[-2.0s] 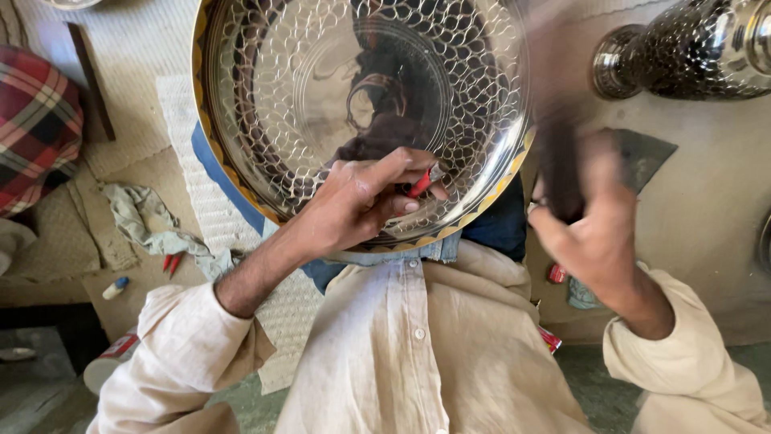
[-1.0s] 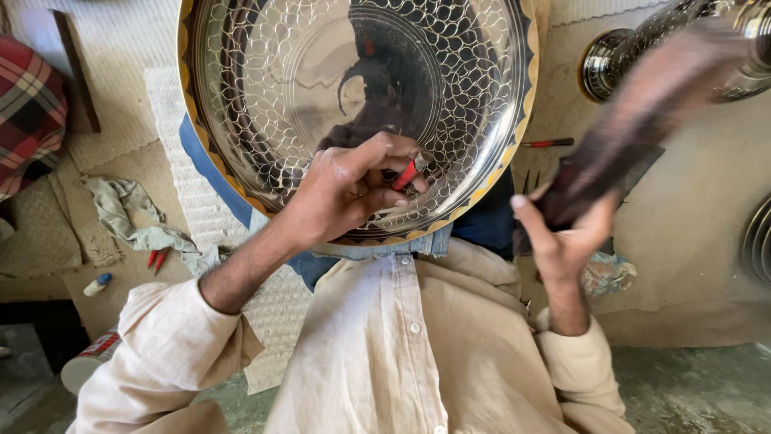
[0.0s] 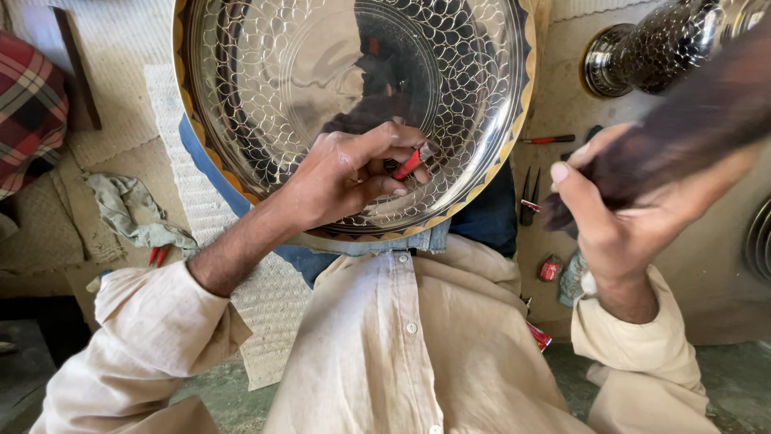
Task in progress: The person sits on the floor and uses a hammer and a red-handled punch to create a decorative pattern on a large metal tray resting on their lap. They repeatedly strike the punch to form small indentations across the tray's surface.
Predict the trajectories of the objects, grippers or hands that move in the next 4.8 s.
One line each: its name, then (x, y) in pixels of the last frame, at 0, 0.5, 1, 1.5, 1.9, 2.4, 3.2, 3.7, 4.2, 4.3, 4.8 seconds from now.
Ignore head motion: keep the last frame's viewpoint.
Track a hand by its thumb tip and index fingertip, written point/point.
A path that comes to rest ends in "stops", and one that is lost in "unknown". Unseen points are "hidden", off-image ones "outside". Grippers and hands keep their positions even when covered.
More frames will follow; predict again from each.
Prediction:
dark wooden mallet stick: (669, 139) (476, 125) (558, 103) (594, 94) (536, 112) (524, 123) (502, 165) (495, 172) (586, 184) (585, 150) (668, 195)
red-handled punch: (410, 163) (410, 165) (412, 163) (415, 162) (415, 167) (413, 166) (413, 171) (409, 176) (387, 132) (392, 135) (407, 154)
left hand: (406, 188)/(422, 143) (404, 187)/(420, 148) (408, 186)/(423, 139) (409, 185)/(427, 142) (405, 185)/(427, 144) (405, 187)/(428, 151) (405, 186)/(432, 146) (404, 190)/(427, 153) (391, 159)/(395, 120) (395, 163)/(398, 114) (402, 175)/(421, 128)
right hand: (563, 170)/(701, 114) (516, 180)/(546, 107) (517, 181)/(535, 116) (517, 180)/(564, 95) (524, 180)/(530, 131) (534, 189)/(558, 113) (549, 199)/(559, 138) (553, 207)/(555, 143) (498, 191)/(551, 160) (494, 185)/(530, 165) (592, 192)/(744, 177)

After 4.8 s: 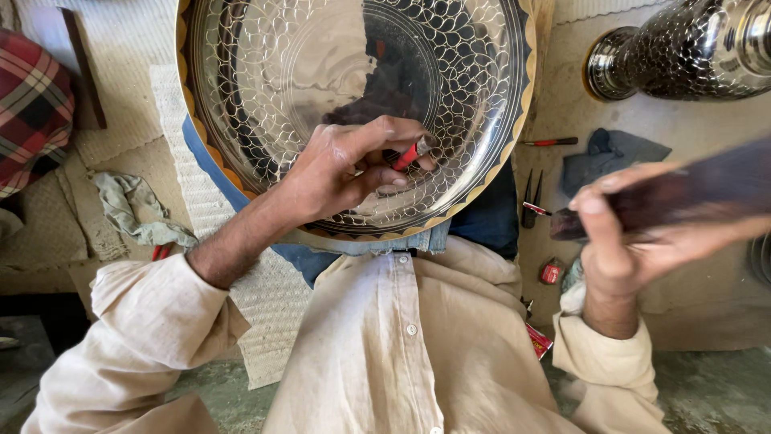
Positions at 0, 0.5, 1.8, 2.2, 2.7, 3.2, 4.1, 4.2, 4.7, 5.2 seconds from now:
dark wooden mallet stick: (669, 199) (482, 130) (577, 107) (487, 131) (573, 116) (505, 143) (499, 143) (525, 145) (589, 123) (487, 168)
red-handled punch: (408, 156) (409, 156) (411, 157) (409, 162) (412, 163) (411, 166) (412, 164) (411, 166) (413, 166) (407, 174)
left hand: (403, 176)/(422, 130) (406, 179)/(420, 138) (402, 177)/(421, 133) (404, 181)/(422, 143) (404, 185)/(426, 142) (403, 186)/(429, 153) (398, 186)/(425, 153) (401, 186)/(426, 148) (401, 187)/(432, 144) (405, 183)/(434, 153)
right hand: (592, 195)/(744, 181) (532, 179)/(541, 115) (525, 177)/(593, 95) (522, 182)/(542, 107) (520, 194)/(565, 117) (522, 190)/(538, 125) (523, 188)/(541, 127) (524, 189)/(557, 123) (527, 196)/(565, 133) (524, 205)/(548, 150)

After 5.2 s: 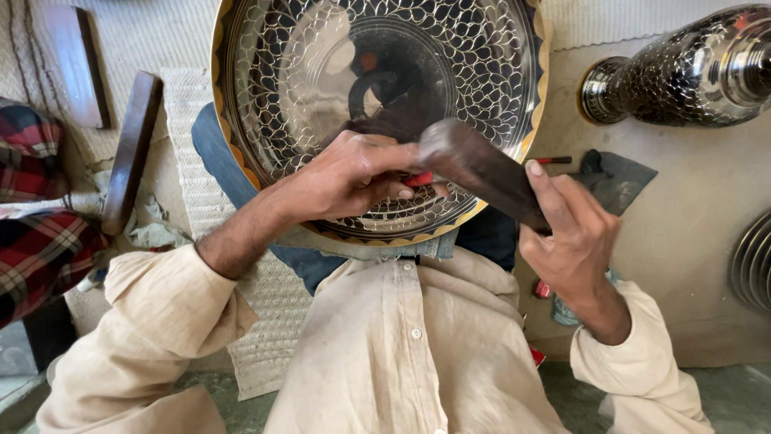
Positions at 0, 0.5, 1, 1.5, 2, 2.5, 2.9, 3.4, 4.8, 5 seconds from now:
dark wooden mallet stick: (494, 177) (588, 158) (512, 153) (556, 134) (616, 116) (488, 146) (582, 129) (497, 148) (521, 109) (499, 114)
red-handled punch: (420, 180) (427, 167) (426, 165) (431, 163) (433, 162) (432, 164) (434, 163) (432, 163) (414, 130) (415, 138)
left hand: (417, 188)/(448, 160) (418, 190)/(444, 144) (418, 186)/(443, 144) (421, 186)/(444, 146) (423, 187)/(451, 141) (421, 186)/(450, 147) (421, 186)/(449, 147) (423, 178)/(450, 138) (420, 151)/(410, 102) (420, 155)/(415, 104)
right hand: (528, 214)/(554, 161) (510, 211)/(572, 185) (525, 206)/(580, 155) (530, 198)/(570, 132) (528, 198)/(585, 125) (528, 197)/(555, 134) (535, 194)/(575, 137) (533, 200)/(570, 133) (554, 160)/(573, 101) (558, 131)/(553, 83)

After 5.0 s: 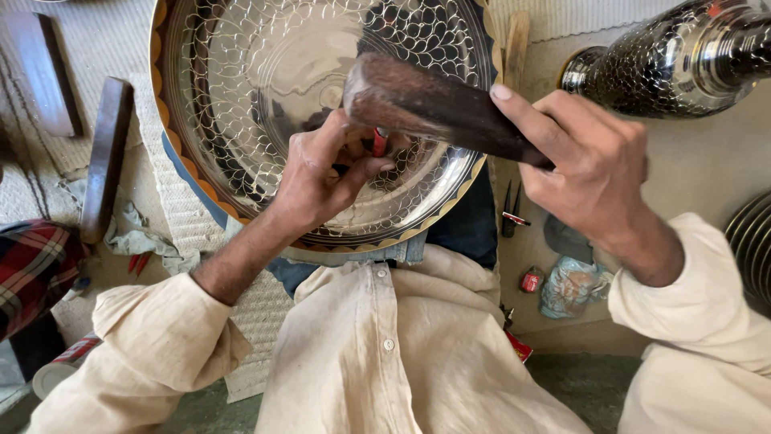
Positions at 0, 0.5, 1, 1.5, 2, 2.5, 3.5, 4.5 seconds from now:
dark wooden mallet stick: (464, 116) (475, 81) (472, 75) (455, 109) (490, 84) (550, 80) (512, 110) (496, 130)
left hand: (387, 159)/(376, 109) (386, 157)/(381, 117) (390, 157)/(386, 123) (389, 160)/(388, 112) (385, 158)/(393, 121) (382, 158)/(394, 115) (389, 164)/(397, 122) (391, 172)/(403, 124)
right hand: (526, 130)/(512, 84) (526, 131)/(517, 67) (520, 134)/(508, 72) (516, 141)/(503, 65) (512, 142)/(530, 64) (519, 150)/(500, 93) (529, 175)/(517, 105) (536, 178)/(553, 114)

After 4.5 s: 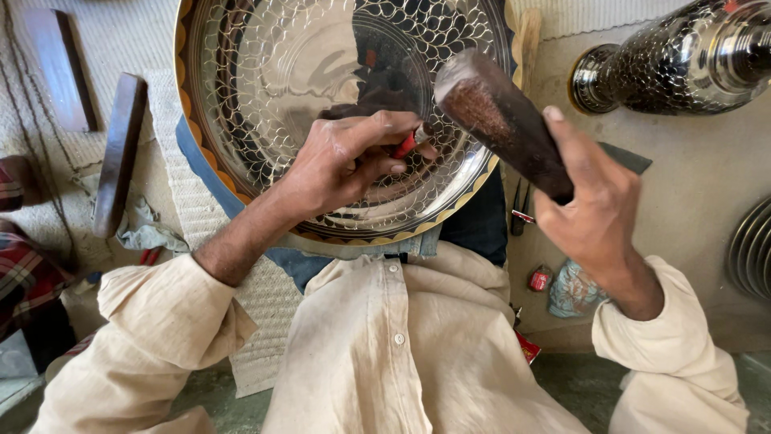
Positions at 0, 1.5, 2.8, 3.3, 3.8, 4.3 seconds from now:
dark wooden mallet stick: (508, 128) (489, 133) (601, 186) (673, 140) (481, 169) (477, 161)
red-handled punch: (406, 146) (404, 150) (388, 177) (397, 181) stops
left hand: (403, 168)/(417, 121) (403, 169)/(415, 128) (393, 201)/(387, 149) (395, 210)/(396, 156) stops
right hand: (546, 177)/(567, 112) (530, 175)/(543, 104) (503, 194)/(540, 177) (567, 203)/(683, 140) (535, 213)/(520, 128) (531, 211)/(521, 121)

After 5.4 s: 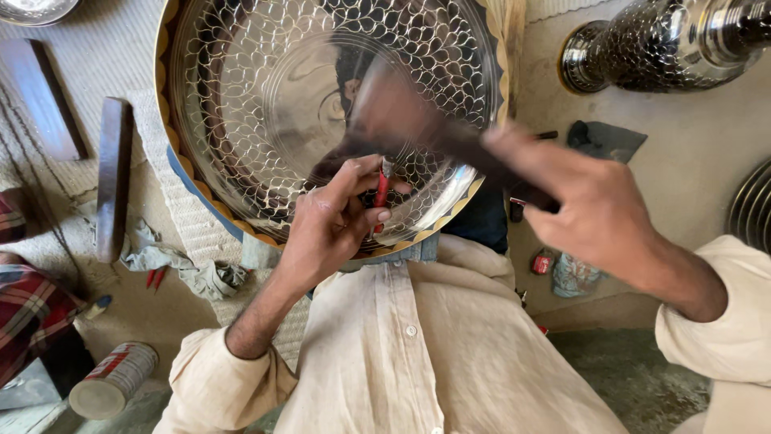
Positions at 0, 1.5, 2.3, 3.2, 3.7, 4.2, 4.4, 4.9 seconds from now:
dark wooden mallet stick: (464, 142) (473, 145) (488, 88) (474, 111) (529, 77) (479, 141) (467, 103) (478, 139)
left hand: (382, 211)/(376, 163) (388, 203)/(372, 153) (390, 204)/(376, 155) (393, 200)/(368, 153) stops
right hand: (538, 208)/(511, 133) (524, 173)/(480, 104) (524, 175)/(488, 89) (502, 174)/(502, 87) (538, 156)/(512, 66) (531, 163)/(474, 85) (546, 162)/(480, 94) (533, 164)/(479, 81)

